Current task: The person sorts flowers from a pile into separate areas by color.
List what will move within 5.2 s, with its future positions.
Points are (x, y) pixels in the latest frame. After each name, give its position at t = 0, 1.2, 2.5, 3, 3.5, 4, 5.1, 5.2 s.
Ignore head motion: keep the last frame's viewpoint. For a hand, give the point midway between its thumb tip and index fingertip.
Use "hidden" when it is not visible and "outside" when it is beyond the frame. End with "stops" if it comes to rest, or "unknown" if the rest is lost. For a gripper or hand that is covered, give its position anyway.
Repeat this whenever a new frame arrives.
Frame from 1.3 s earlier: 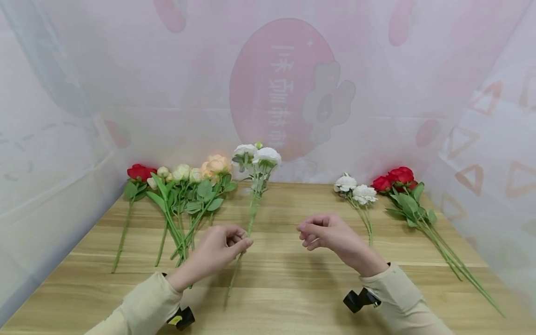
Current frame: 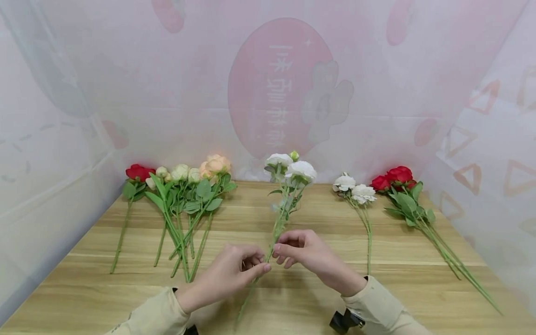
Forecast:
white flower sprig with bud: (284, 208) (316, 193) (364, 205) stops
left hand: (262, 268) (255, 263) (249, 264) (246, 260) (210, 231) (181, 225) stops
right hand: (266, 247) (301, 225) (361, 231) (363, 223) (365, 195) (335, 206) (309, 216) (309, 217)

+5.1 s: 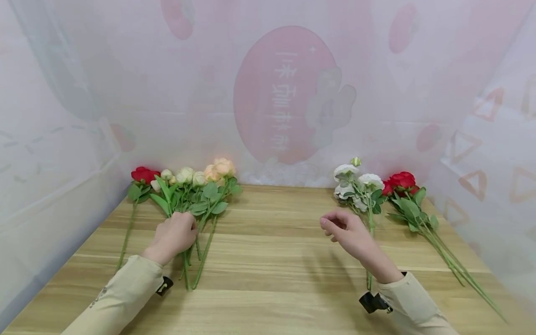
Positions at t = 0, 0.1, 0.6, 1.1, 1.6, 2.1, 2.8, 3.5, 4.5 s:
peach rose: (210, 196) (212, 195) (233, 184) (272, 190) (294, 210) (308, 206) (314, 212) stops
left hand: (185, 231) (187, 229) (216, 218) (254, 242) (269, 264) (262, 264) (258, 264) (247, 255) (189, 234)
right hand: (313, 220) (313, 220) (309, 223) (287, 234) (269, 243) (293, 241) (311, 232) (309, 233) (300, 239)

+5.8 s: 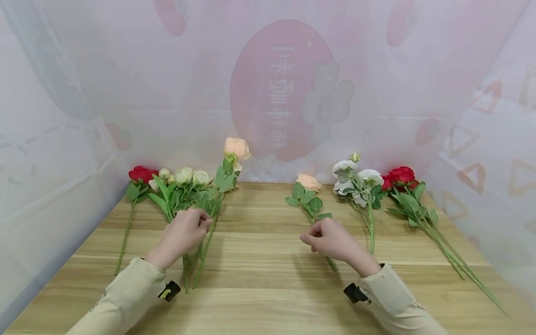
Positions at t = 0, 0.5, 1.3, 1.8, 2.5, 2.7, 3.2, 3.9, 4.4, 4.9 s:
peach rose: (219, 194) (228, 191) (254, 199) (257, 200) (310, 204) (309, 204) (307, 209) (304, 214) stops
left hand: (202, 226) (220, 225) (251, 235) (256, 240) (252, 235) (252, 235) (249, 246) (224, 236) (198, 228) (203, 244)
right hand: (296, 241) (295, 243) (252, 261) (253, 266) (311, 237) (320, 239) (326, 246) (324, 250) (320, 239) (315, 239)

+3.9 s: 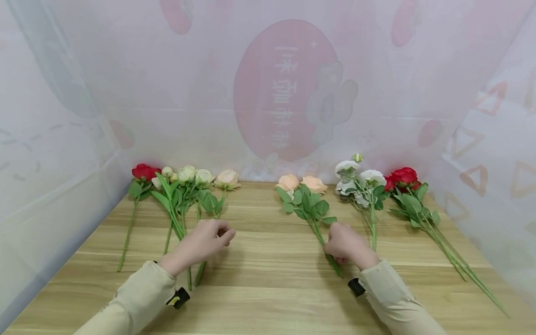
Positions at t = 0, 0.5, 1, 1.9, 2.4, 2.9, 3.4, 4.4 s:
pale cream-pink rose: (219, 211) (219, 211) (219, 212) (249, 210) (280, 206) (292, 207) (305, 200) (310, 208)
left hand: (226, 234) (200, 226) (206, 242) (230, 240) (260, 249) (268, 259) (266, 263) (256, 265)
right hand: (326, 249) (322, 239) (317, 238) (310, 242) (282, 234) (269, 242) (291, 228) (311, 228)

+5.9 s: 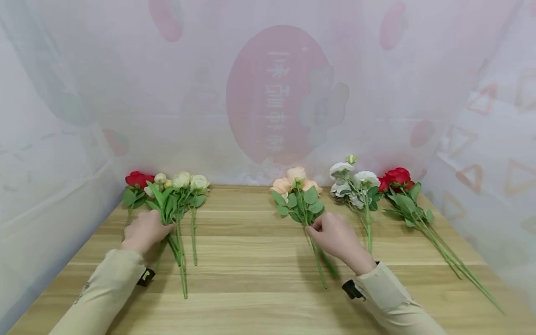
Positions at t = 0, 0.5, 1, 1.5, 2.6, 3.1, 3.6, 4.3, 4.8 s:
white tulip: (162, 208) (152, 209) (144, 173) (212, 179) (260, 209) (260, 215) stops
left hand: (163, 230) (136, 227) (142, 197) (206, 210) (219, 262) (219, 257) (206, 248) (154, 227) (154, 236)
right hand: (307, 233) (308, 233) (307, 233) (273, 219) (259, 225) (260, 222) (265, 221) (293, 238) (297, 239)

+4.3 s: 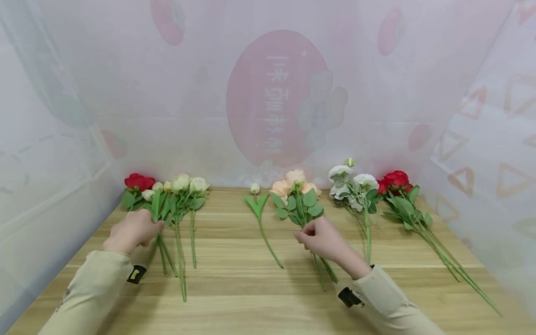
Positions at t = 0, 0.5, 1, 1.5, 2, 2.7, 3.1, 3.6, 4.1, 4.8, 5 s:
white tulip: (157, 221) (158, 224) (142, 212) (154, 191) (190, 175) (233, 202) (251, 199) (262, 215) (264, 219) stops
left hand: (153, 229) (153, 238) (129, 227) (148, 211) (194, 196) (234, 222) (230, 217) (232, 227) (227, 232) (196, 235) (186, 235)
right hand: (292, 241) (297, 241) (298, 240) (295, 240) (267, 241) (233, 253) (246, 240) (265, 239) (264, 243) (295, 243) (302, 241)

